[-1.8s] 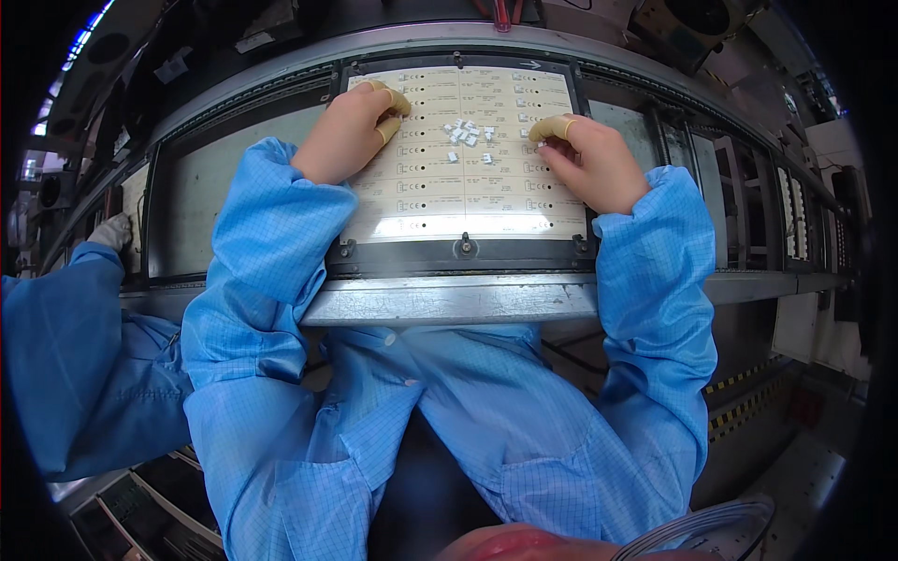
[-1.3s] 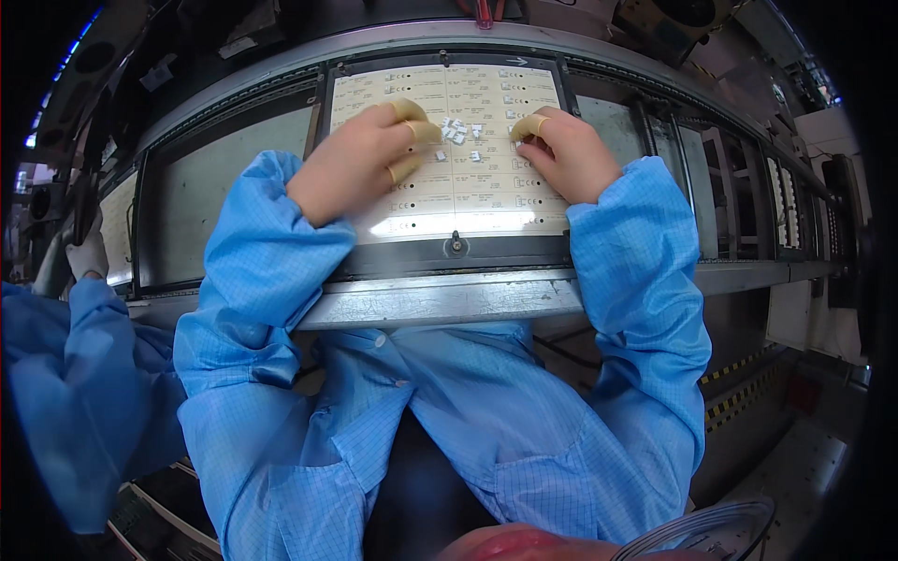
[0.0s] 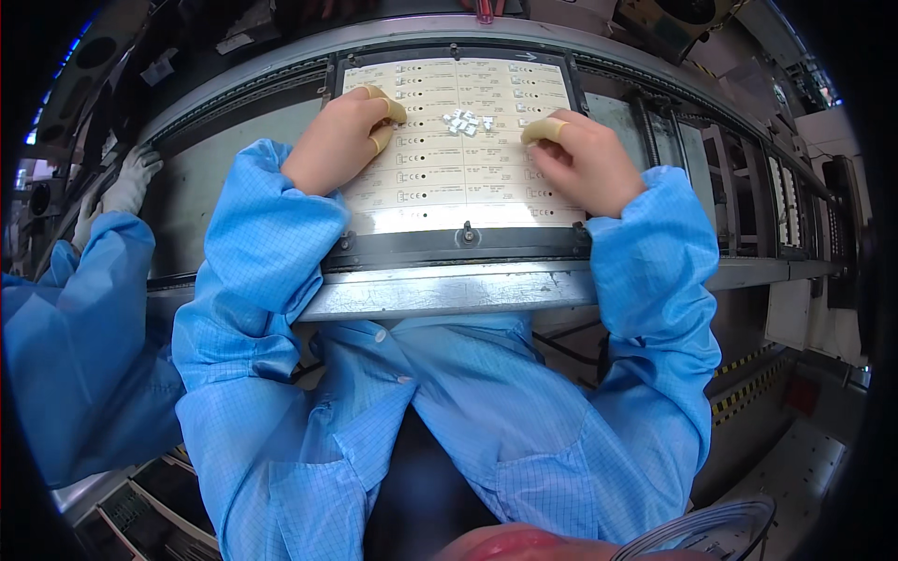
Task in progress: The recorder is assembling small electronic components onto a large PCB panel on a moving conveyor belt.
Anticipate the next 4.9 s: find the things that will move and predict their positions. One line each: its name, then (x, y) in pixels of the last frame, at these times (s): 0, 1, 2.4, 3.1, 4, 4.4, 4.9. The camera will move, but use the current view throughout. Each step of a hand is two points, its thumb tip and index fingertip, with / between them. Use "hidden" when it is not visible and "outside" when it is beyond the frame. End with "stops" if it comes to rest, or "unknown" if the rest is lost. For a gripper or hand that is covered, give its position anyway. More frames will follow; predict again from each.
left hand: (387, 127)/(399, 116) (433, 122)/(444, 106) (408, 143)/(419, 129) (421, 139)/(429, 126) (423, 144)/(425, 128) (417, 154)/(423, 138) (421, 156)/(421, 144)
right hand: (536, 150)/(530, 138) (538, 162)/(534, 150) (543, 144)/(544, 133) (559, 181)/(557, 165) (512, 124)/(516, 111) (549, 141)/(543, 130) (587, 181)/(581, 166)

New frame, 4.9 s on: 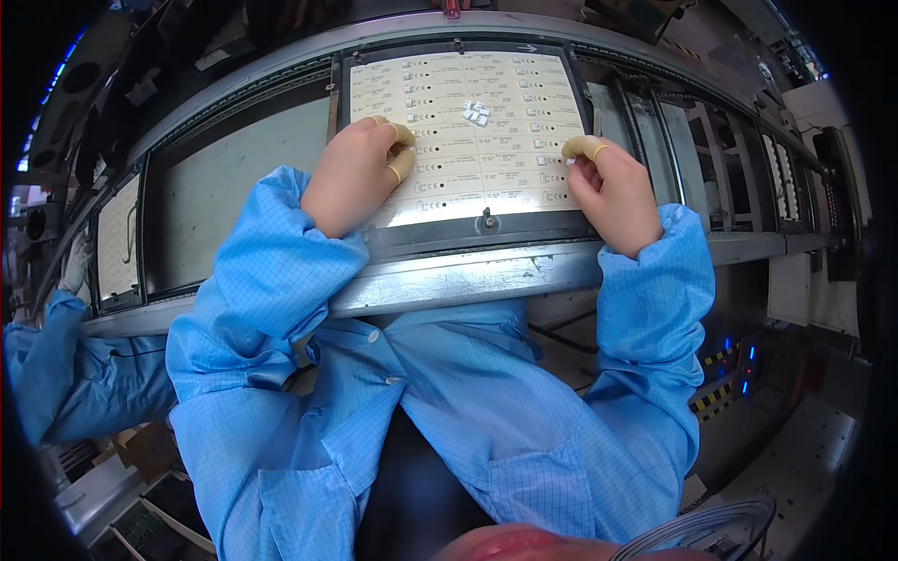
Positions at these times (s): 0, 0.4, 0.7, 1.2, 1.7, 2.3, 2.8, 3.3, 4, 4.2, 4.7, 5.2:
left hand: (407, 155)/(406, 143) (411, 156)/(413, 139) (454, 125)/(453, 107) (473, 120)/(475, 112) (451, 110)/(456, 104) (426, 157)/(434, 147) (443, 159)/(452, 148) (452, 163)/(454, 152) (464, 156)/(471, 143) (471, 147)/(483, 127) (458, 142)/(473, 127) (471, 130)/(480, 123)
right hand: (578, 168)/(571, 153) (560, 176)/(551, 162) (560, 183)/(554, 171) (560, 185)/(553, 170) (533, 132)/(531, 116) (558, 133)/(548, 121) (603, 184)/(595, 167) (613, 200)/(609, 180) (599, 197)/(595, 181) (593, 198)/(588, 184) (591, 198)/(585, 183) (598, 201)/(590, 186)

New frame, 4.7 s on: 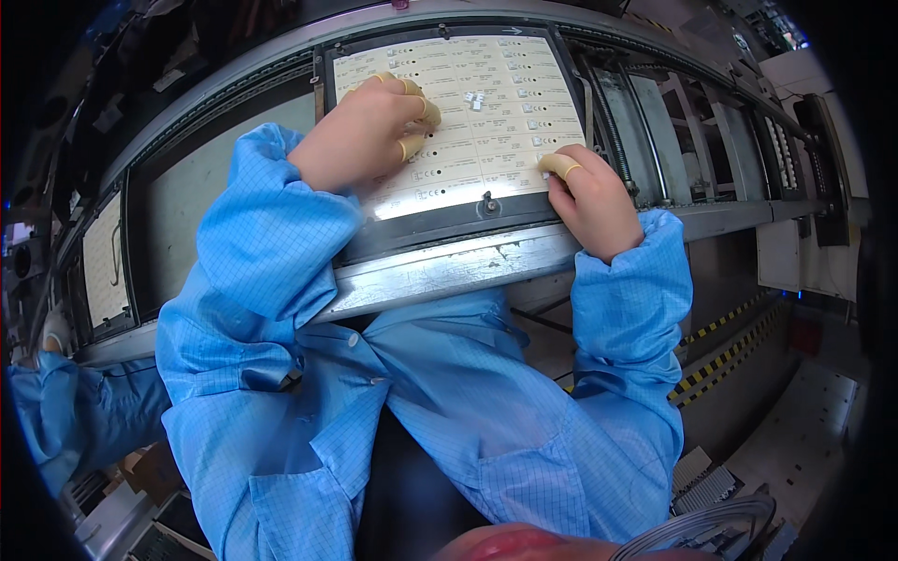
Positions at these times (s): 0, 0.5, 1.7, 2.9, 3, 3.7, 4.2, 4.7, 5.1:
small white connector components: (474, 100) (474, 100) (488, 104) (524, 103) (524, 103) (525, 102) (355, 163) hidden hidden
left hand: (414, 137)/(429, 121) (426, 124)/(435, 116) (418, 182)/(421, 174) (284, 111)/(292, 98) (282, 117)/(289, 105) (294, 124)/(301, 119) (342, 120)/(384, 130) (171, 17)/outside (274, 10)/(269, 7)
right hand: (556, 180)/(549, 165) (564, 183)/(554, 168) (500, 111)/(497, 102) (499, 192)/(495, 178) (499, 192)/(495, 179) (522, 108)/(521, 95) (367, 155)/(353, 139) (404, 115)/(394, 97) (415, 95)/(413, 82)

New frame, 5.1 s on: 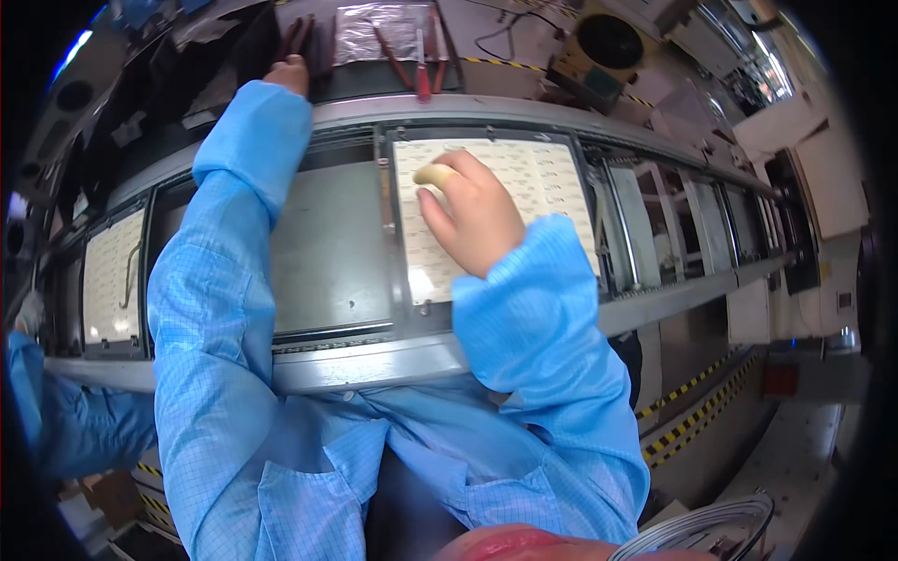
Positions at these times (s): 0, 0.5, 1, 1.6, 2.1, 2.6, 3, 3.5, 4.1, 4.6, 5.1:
long reddish-brown hold-down bar: hidden (299, 39) (538, 230) (563, 199) (562, 202) (564, 205) (565, 203) (572, 206) stops
long reddish-brown hold-down bar: hidden hidden hidden hidden hidden hidden hidden hidden hidden (358, 63) (530, 159)
metal swivel clamp arm: hidden hidden hidden hidden hidden (601, 216) (585, 204) stops
left hand: (295, 74)/(290, 69) (286, 46)/(293, 49) (475, 182)/(493, 170) (508, 181)/(552, 146) (510, 190)/(559, 169) (513, 184)/(558, 168) (517, 186)/(563, 167) (386, 88)/(381, 75) (318, 60)/(299, 75) (343, 110)/(356, 130) (474, 205)/(461, 207)
right hand: (422, 195)/(421, 182) (521, 152)/(513, 129) (577, 269)/(571, 240) (565, 232)/(567, 196) (568, 236)/(571, 204) (606, 243)/(606, 236) (566, 206)/(573, 199) (633, 196)/(647, 180) (618, 198)/(622, 181) (563, 190)/(567, 157) (519, 192)/(537, 149)

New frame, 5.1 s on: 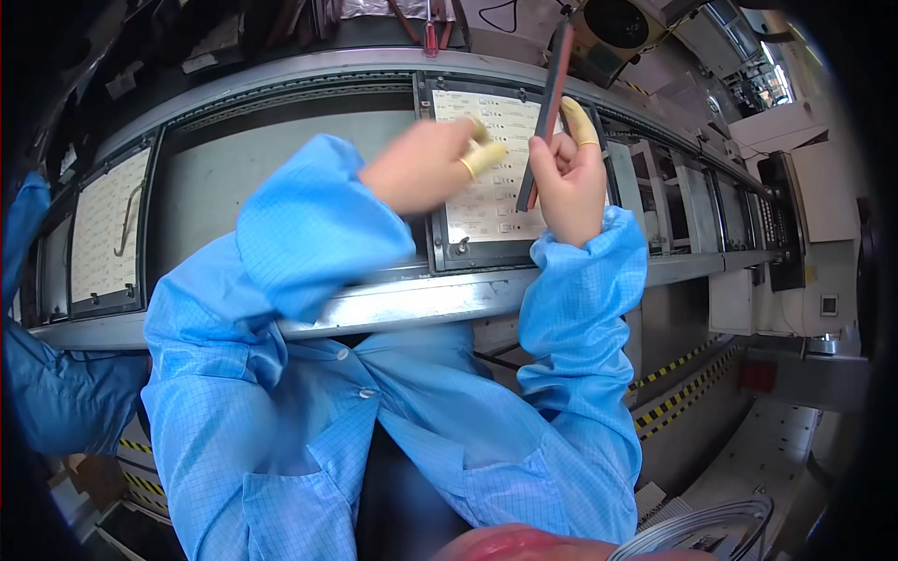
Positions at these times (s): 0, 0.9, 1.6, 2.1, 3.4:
cream PCB panel in black carrier: (530, 171) (530, 171) (543, 164) (504, 171) (185, 215)
cream PCB panel in black carrier: (107, 230) (107, 230) (109, 225) (105, 230) (133, 227)
long reddish-brown hold-down bar: (547, 112) (507, 159) (500, 140) (500, 140) hidden
left hand: (490, 150)/(474, 154) (505, 129)/(487, 123) (143, 233)/(133, 234) (127, 257)/(121, 263) (66, 204)/(72, 188)
right hand: (535, 142)/(552, 107) (503, 180)/(515, 140) (441, 202)/(472, 144) (456, 212)/(477, 159) (166, 193)/(165, 155)

